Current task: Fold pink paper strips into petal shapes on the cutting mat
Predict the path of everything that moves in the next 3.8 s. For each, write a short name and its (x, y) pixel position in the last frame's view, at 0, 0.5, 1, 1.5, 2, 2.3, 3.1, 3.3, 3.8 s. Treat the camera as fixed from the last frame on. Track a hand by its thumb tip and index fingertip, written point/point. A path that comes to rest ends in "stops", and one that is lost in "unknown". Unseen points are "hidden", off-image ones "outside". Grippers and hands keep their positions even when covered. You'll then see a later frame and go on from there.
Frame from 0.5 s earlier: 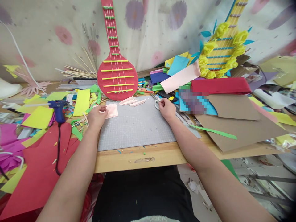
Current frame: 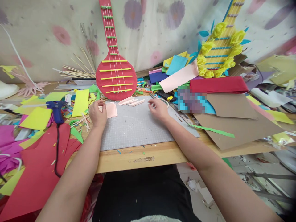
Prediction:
pink paper strip: (107, 109) (103, 105) (122, 105) (134, 111) (133, 113) stops
left hand: (105, 105)/(103, 102) (94, 103)/(91, 100) (120, 107)/(120, 104) (131, 118)/(131, 109) (125, 113)/(123, 107) (124, 112)/(122, 107) stops
right hand: (149, 105)/(147, 104) (109, 115)/(110, 115) (124, 110)/(121, 103) (142, 114)/(139, 113) (143, 112)/(142, 107) (142, 113)/(141, 107) (143, 113)/(141, 110) stops

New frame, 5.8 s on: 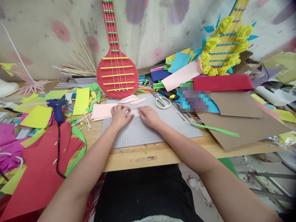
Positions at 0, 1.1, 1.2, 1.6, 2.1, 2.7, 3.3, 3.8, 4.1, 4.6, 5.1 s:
pink paper strip: (135, 113) (140, 112) (140, 113) (141, 115) (140, 114) (141, 113) (139, 111) (139, 112) (139, 111) (141, 108) (144, 104)
left hand: (133, 115)/(130, 111) (140, 104)/(140, 109) (142, 107)/(140, 111) (144, 110)/(140, 113) (143, 109)/(139, 112) (144, 113)/(140, 114) (143, 111)/(138, 112) stops
right hand: (140, 113)/(137, 109) (140, 108)/(144, 109) (140, 109)/(144, 109) (141, 108)/(145, 108) (140, 109)/(144, 107) (140, 108)/(146, 107) (139, 110)/(145, 108) (140, 110)/(144, 108) (139, 111)/(144, 109) (141, 107)/(146, 106) (143, 104)/(149, 104)

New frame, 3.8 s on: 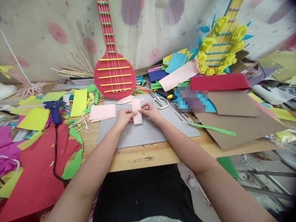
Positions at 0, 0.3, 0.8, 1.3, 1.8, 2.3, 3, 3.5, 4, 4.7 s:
pink paper strip: (137, 112) (137, 112) (138, 109) (141, 105) (136, 112) (135, 115) (133, 112) (135, 103) (137, 103) (135, 109)
left hand: (140, 112)/(136, 113) (140, 111)/(136, 113) (139, 110)/(136, 112) (139, 112)/(138, 113) (136, 107)/(134, 110) (131, 106)/(131, 109) (124, 101)/(125, 104) (137, 110)/(134, 111) (138, 112)/(136, 110) (135, 110)/(133, 105)
right hand: (137, 111)/(142, 108) (137, 112)/(142, 109) (139, 108)/(144, 107) (140, 104)/(147, 104) (136, 112)/(142, 110) (135, 116)/(140, 113) (136, 117)/(139, 112) (139, 109)/(143, 106) (140, 108)/(144, 105) (136, 111)/(140, 107)

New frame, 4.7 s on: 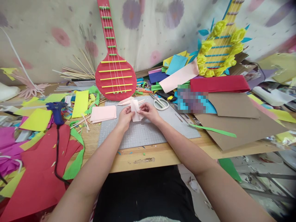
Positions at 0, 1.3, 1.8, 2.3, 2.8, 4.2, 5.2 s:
left hand: (136, 111)/(134, 106) (141, 116)/(142, 116) (141, 115)/(141, 111) (140, 115)/(140, 111) (140, 115)/(141, 114) (136, 117)/(140, 115) (135, 114)/(137, 110)
right hand: (137, 112)/(140, 108) (146, 113)/(143, 113) (143, 116)/(143, 112) (144, 116)/(143, 113) (144, 116)/(143, 114) (146, 118)/(142, 116) (144, 112)/(144, 105)

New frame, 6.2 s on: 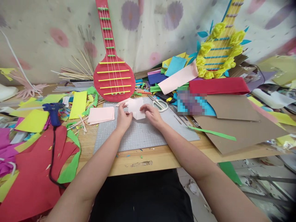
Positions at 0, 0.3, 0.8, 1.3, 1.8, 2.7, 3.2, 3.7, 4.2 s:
left hand: (132, 113)/(126, 103) (130, 115)/(129, 106) (131, 121)/(132, 115) (130, 120)/(132, 115) (134, 121)/(134, 117) (134, 119)/(134, 118) (127, 117)/(130, 112) (130, 116)/(132, 113) (130, 115)/(132, 112)
right hand: (146, 112)/(139, 109) (142, 117)/(137, 116) (137, 117)/(135, 112) (135, 116)/(136, 115) (136, 116)/(136, 116) (141, 114)/(139, 113) (140, 115)/(137, 113) (137, 117)/(134, 116) (137, 117)/(134, 114)

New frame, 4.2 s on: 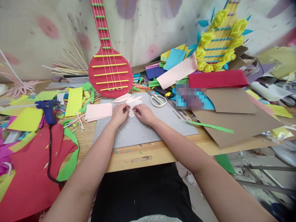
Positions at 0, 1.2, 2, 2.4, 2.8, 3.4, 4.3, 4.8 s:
left hand: (129, 111)/(130, 108) (129, 111)/(129, 108) (128, 110)/(128, 111) (129, 111)/(130, 111) (129, 111)/(130, 111) (131, 115)/(129, 110) (124, 110)/(121, 105) (128, 113)/(126, 113)

